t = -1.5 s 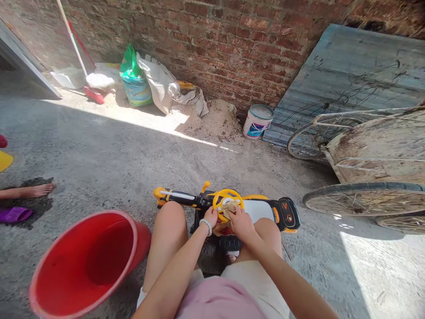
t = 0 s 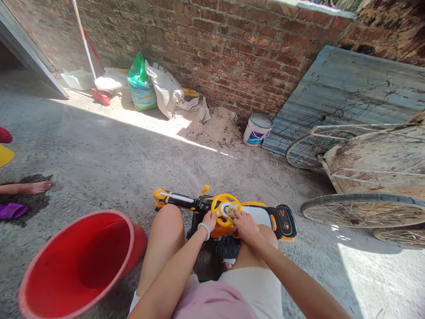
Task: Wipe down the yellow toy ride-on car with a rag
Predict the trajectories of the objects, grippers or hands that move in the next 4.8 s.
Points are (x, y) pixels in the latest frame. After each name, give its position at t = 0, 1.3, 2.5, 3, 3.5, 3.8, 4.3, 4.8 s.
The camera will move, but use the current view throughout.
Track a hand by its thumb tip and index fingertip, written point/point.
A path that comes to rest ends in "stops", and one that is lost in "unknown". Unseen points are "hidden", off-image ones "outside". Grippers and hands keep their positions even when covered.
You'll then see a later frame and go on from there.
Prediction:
yellowish patterned rag: (232, 213) (223, 213) hidden (202, 227) (201, 224) (197, 221) (204, 234) (202, 235)
left hand: (216, 213)/(219, 214) (191, 209)/(197, 196) (181, 209)/(186, 196) (181, 210)/(186, 197) stops
right hand: (238, 225)/(235, 223) (221, 215)/(220, 210) unknown

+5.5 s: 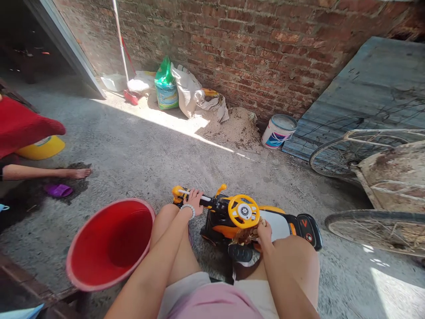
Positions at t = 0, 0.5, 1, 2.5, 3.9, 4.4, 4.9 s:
yellowish patterned rag: (248, 234) (251, 230) hidden (241, 186) (265, 203) (257, 208) (239, 222)
right hand: (254, 216)/(256, 216) (252, 203)/(247, 208) unknown

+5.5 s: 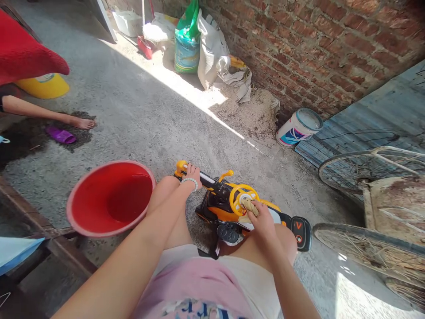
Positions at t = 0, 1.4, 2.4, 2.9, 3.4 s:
yellowish patterned rag: (248, 206) (245, 190) (251, 209) (235, 221) (244, 215)
right hand: (251, 211)/(250, 202) (248, 200)/(242, 197) (254, 207)/(251, 204) (237, 221)/(235, 211) (244, 219)/(241, 212)

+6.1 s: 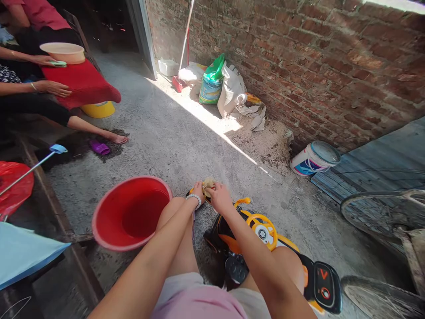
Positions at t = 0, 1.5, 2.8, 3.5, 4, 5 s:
yellowish patterned rag: (208, 187) (216, 206) (215, 228) (225, 225) (216, 195) (248, 201)
right hand: (211, 197)/(206, 193) (218, 221)/(212, 212) (223, 233)/(220, 219) (232, 233)/(236, 218) (226, 195)/(225, 180) (231, 201)/(228, 199)

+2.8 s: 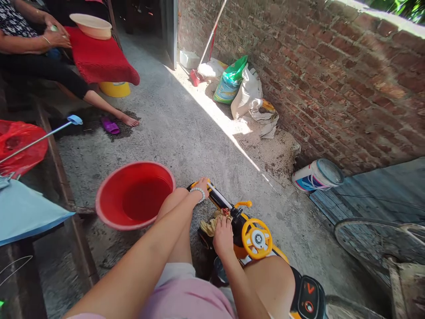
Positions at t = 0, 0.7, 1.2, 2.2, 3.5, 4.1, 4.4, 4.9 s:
yellowish patterned rag: (212, 224) (222, 223) (220, 193) (249, 204) (248, 223) (258, 235) (258, 218) (245, 232)
left hand: (207, 194)/(208, 178) (209, 194)/(208, 180) (209, 195)/(208, 177) (206, 197)/(207, 178) (234, 218)/(242, 208) (232, 217)/(237, 209) stops
right hand: (220, 230)/(218, 217) (228, 232)/(233, 218) (230, 194)/(231, 179) (232, 201)/(230, 199) (240, 228)/(239, 223) (268, 221)/(267, 222) (254, 217)/(260, 214) (244, 243)/(244, 234)

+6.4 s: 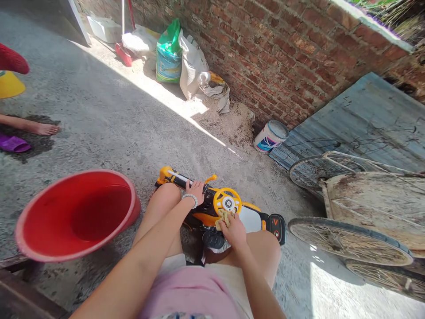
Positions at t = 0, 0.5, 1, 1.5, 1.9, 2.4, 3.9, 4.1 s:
yellowish patterned rag: (223, 220) (224, 206) (245, 209) (226, 203) (230, 204) (226, 205) (234, 193) (234, 198)
right hand: (222, 222)/(225, 223) (226, 208)/(231, 202) (245, 209)/(248, 210) (227, 204)/(231, 201) (233, 207)/(233, 204) (228, 207)/(229, 204) (234, 195)/(234, 189) (236, 203)/(238, 197)

